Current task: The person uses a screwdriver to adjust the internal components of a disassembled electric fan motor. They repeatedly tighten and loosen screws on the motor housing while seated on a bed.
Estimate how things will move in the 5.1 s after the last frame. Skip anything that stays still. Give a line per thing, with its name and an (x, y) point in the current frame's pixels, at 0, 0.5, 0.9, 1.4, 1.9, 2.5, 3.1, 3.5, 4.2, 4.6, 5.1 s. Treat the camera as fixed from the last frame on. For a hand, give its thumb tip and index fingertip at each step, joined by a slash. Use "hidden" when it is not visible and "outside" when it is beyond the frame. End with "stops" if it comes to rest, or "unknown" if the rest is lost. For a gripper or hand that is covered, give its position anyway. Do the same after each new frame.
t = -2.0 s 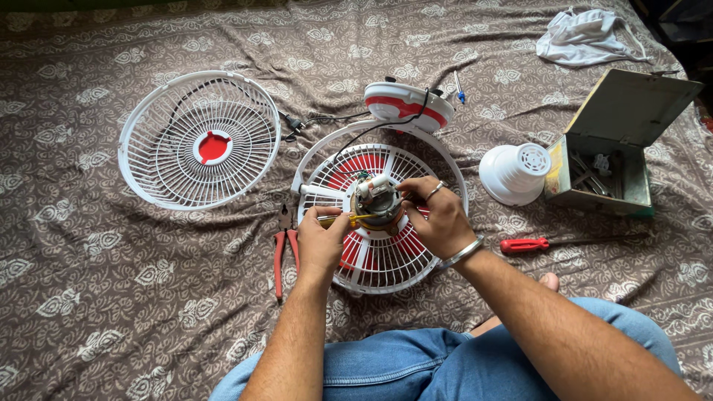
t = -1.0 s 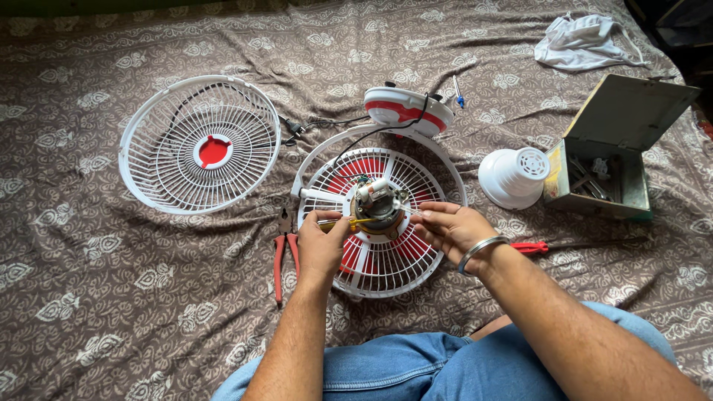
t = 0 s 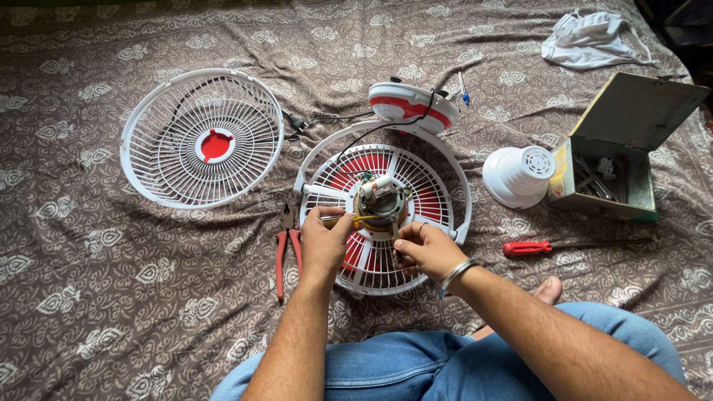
small metal wrench: (397, 242) (392, 243) (393, 240) (399, 243) (409, 208) (409, 199) (422, 209) (422, 219) (401, 240) (399, 238) (411, 218)
right hand: (398, 243)/(396, 241) (392, 244)/(390, 241) (395, 238)/(389, 238) (400, 237)/(390, 243) (413, 206)/(416, 199) (419, 198)/(419, 187) (437, 205)/(436, 205) (430, 219)/(429, 214) (405, 243)/(401, 241) (401, 243)/(394, 242) (421, 219)/(409, 220)

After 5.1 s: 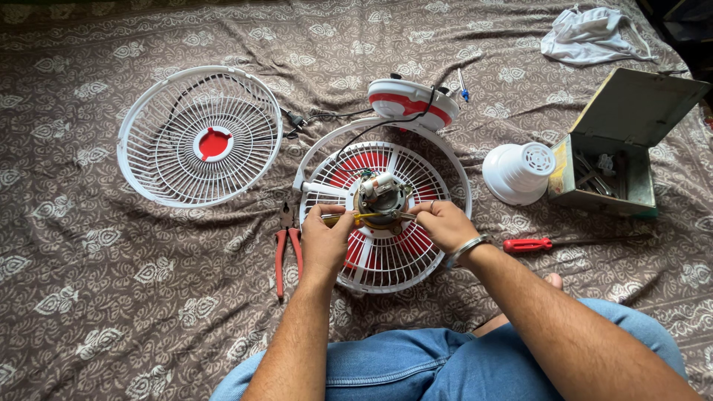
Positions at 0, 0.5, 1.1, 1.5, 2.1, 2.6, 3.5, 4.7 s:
small metal wrench: (411, 216) (409, 202) (386, 218) (403, 192) (423, 201) (421, 215) (401, 183) (395, 234)
right hand: (421, 217)/(409, 218) (418, 201)/(413, 195) (398, 220)/(390, 217) (418, 197)/(413, 177) (436, 189)/(436, 188) (434, 206)/(433, 208) (404, 184)/(401, 166) (408, 275)/(390, 264)

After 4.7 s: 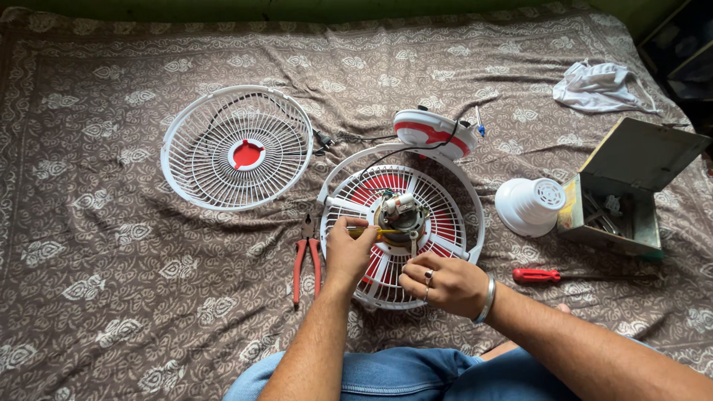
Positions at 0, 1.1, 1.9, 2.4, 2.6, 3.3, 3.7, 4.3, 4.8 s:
small metal wrench: (413, 250) (462, 206) (432, 236) (429, 236) (447, 220) (429, 236) (435, 235) (444, 229) (428, 236)
right hand: (423, 291)/(406, 279) (477, 216)/(470, 211) (443, 235)/(437, 234) (441, 235)/(434, 233) (456, 223)/(450, 222) (443, 233)/(436, 231) (451, 230)/(443, 230) (455, 227)/(448, 225) (440, 234)/(433, 232)

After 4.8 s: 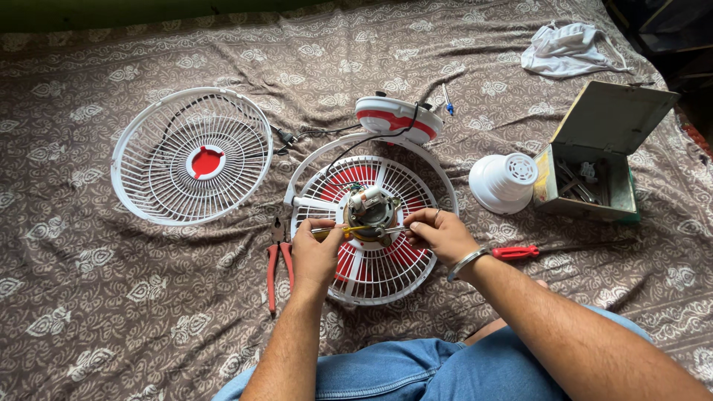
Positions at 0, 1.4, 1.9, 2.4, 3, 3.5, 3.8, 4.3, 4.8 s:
small metal wrench: (403, 228) (410, 234) (407, 225) (408, 229) (408, 229) (416, 219) (415, 227) (385, 249) (384, 249)
right hand: (415, 224)/(407, 223) (418, 234)/(410, 231) (414, 226)/(407, 221) (420, 227)/(414, 224) (417, 227)/(409, 224) (423, 218)/(416, 214) (422, 232)/(415, 220) (387, 263)/(386, 251) (384, 259)/(385, 250)

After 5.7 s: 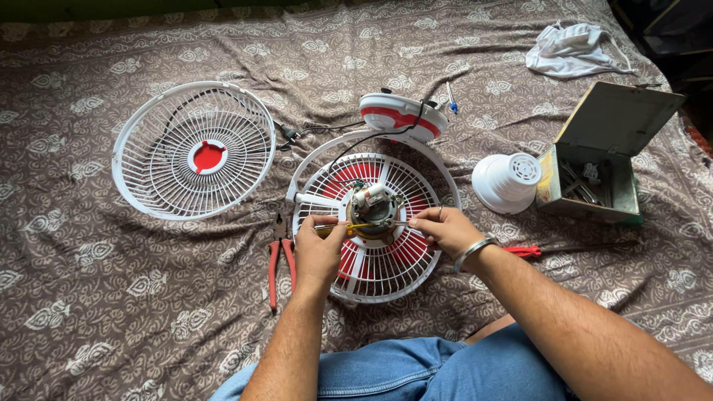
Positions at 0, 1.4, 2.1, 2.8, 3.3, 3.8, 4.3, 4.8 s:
small metal wrench: (407, 223) (389, 249) (390, 249) (393, 242) (404, 221) (399, 216) stops
right hand: (412, 222)/(410, 224) (392, 256)/(389, 252) (393, 255)/(390, 254) (398, 247)/(395, 249) (410, 222)/(409, 221) (409, 216)/(405, 206) (413, 213)/(411, 206) (410, 213)/(405, 208)

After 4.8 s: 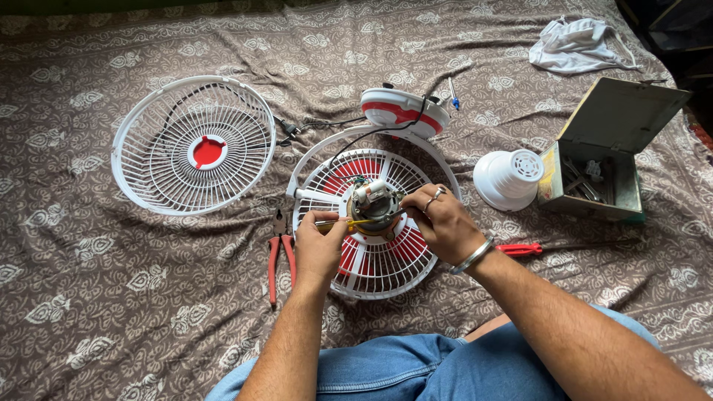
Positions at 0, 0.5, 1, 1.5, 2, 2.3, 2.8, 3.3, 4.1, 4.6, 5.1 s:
small metal wrench: (400, 207) (398, 210) (409, 204) (410, 219) (395, 245) (388, 244) (385, 248) (386, 247) (402, 225) (405, 218) (398, 217)
right hand: (410, 210)/(406, 205) (413, 216)/(402, 206) (422, 209)/(418, 202) (419, 218)/(411, 208) (397, 247)/(390, 256) (390, 250)/(381, 254) (388, 247)/(379, 250) (388, 245)/(378, 249) (406, 227)/(404, 224) (410, 215)/(410, 206) (409, 218)/(401, 213)

